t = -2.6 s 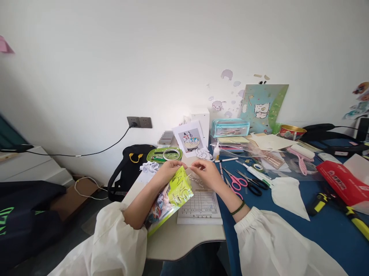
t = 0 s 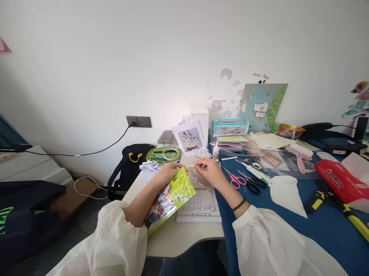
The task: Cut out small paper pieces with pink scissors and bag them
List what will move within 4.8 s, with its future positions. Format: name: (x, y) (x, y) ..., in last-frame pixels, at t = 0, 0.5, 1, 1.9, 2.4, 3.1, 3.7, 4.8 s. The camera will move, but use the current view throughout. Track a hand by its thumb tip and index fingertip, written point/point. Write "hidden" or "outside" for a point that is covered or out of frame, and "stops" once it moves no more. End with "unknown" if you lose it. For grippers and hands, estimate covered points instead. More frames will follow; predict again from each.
right hand: (192, 165)/(193, 164) (193, 164)/(193, 165) (191, 169)/(191, 169) (191, 169)/(191, 169) (191, 167)/(192, 167) (191, 161)/(191, 162) (194, 166)/(189, 165) (191, 176)/(182, 179)

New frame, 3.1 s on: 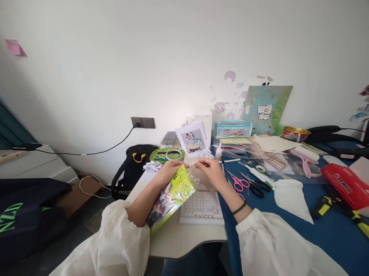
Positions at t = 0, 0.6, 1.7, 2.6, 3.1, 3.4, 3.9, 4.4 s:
lime green printed plastic bag: (171, 197) (170, 196) (170, 199) (165, 192) (168, 197) (171, 199) stops
left hand: (187, 165)/(188, 167) (186, 162)/(188, 166) (188, 164)/(190, 166) (182, 157)/(184, 160) (186, 162)/(187, 164) (188, 164)/(189, 167) (188, 164)/(189, 167) (189, 167)/(190, 170)
right hand: (195, 162)/(194, 163) (198, 167)/(193, 166) (195, 177)/(186, 180) (187, 175)/(187, 172) (191, 167)/(191, 166) (190, 166)/(191, 167) (191, 166)/(192, 166) (197, 162)/(196, 162)

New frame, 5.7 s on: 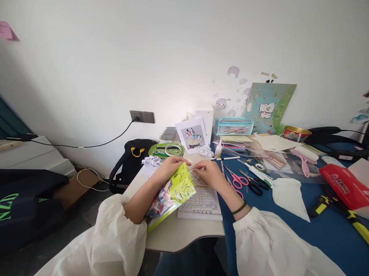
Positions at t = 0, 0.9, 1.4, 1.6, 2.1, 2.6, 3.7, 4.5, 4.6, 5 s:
small white paper strip: (191, 169) (190, 163) (191, 165) (192, 166) (195, 169) hidden hidden (193, 164) (196, 161) (197, 160)
left hand: (188, 163)/(189, 166) (191, 164)/(190, 167) (188, 160)/(189, 164) (191, 162)/(191, 166) (187, 157)/(186, 160) (186, 156)/(186, 158) (192, 163)/(192, 167) stops
right hand: (192, 167)/(193, 168) (194, 162)/(195, 163) (194, 163)/(195, 164) (193, 163)/(193, 165) (195, 168)/(197, 172) (195, 165)/(195, 169) (193, 162)/(194, 164) (195, 160)/(195, 160) (199, 158)/(198, 158) (201, 157)/(200, 157)

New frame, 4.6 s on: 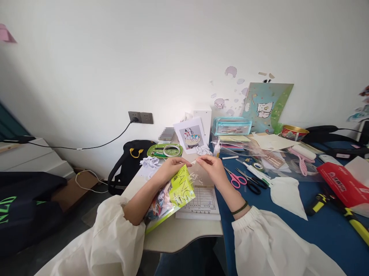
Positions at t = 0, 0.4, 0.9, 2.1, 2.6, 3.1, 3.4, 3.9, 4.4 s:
lime green printed plastic bag: (170, 197) (171, 198) (171, 197) (172, 198) (169, 195) (165, 190) (164, 190) (166, 191) (169, 195)
left hand: (189, 164)/(190, 167) (189, 162)/(190, 166) (190, 163)/(190, 167) (190, 163)/(191, 166) (185, 159)/(187, 161) (181, 154)/(183, 157) (178, 151)/(181, 154) (179, 153)/(182, 156) (185, 158)/(187, 161)
right hand: (197, 158)/(196, 158) (199, 157)/(198, 157) (198, 157)/(197, 158) (197, 158)/(197, 159) (191, 174)/(187, 177) (198, 162)/(198, 162) (192, 173)/(194, 172) (192, 167)/(192, 166) (193, 164)/(193, 164)

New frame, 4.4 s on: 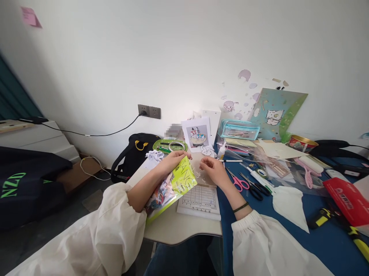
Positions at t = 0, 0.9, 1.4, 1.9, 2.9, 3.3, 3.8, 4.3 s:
lime green printed plastic bag: (172, 189) (172, 188) (173, 191) (173, 191) (174, 189) (173, 188) (173, 231) outside
left hand: (191, 155)/(192, 159) (191, 155)/(192, 159) (195, 159)/(197, 163) (194, 159)/(194, 162) (192, 156)/(192, 159) (191, 153)/(192, 155) (184, 155)/(186, 157) (173, 246)/(183, 228)
right hand: (198, 162)/(198, 163) (201, 159)/(198, 160) (196, 162)/(194, 157) (195, 163)/(194, 162) (194, 169)/(197, 173) (199, 162)/(196, 168) (206, 221)/(211, 212) outside

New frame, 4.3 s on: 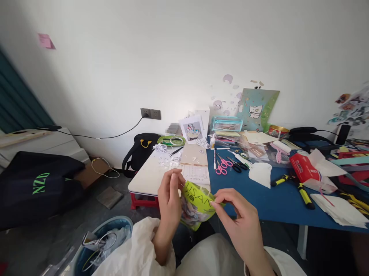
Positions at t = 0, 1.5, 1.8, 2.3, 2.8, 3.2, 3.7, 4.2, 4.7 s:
lime green printed plastic bag: (197, 205) (196, 229) (196, 230) (193, 218) (194, 218) (193, 217) (195, 218) (198, 221) (198, 215)
left hand: (178, 177)/(182, 173) (213, 249)/(193, 201) (212, 255)/(199, 203) (206, 226)/(186, 197) (212, 229)/(189, 197) (210, 225)/(190, 199) (210, 227)/(187, 198) (212, 229)/(191, 198) (210, 224)/(194, 194)
right hand: (215, 201)/(217, 208) (213, 239)/(202, 238) (207, 226)/(203, 241) (202, 213)/(196, 222) (202, 214)/(194, 219) (198, 211)/(194, 221) (206, 221)/(198, 222) (214, 235)/(197, 230) (211, 223)/(204, 236)

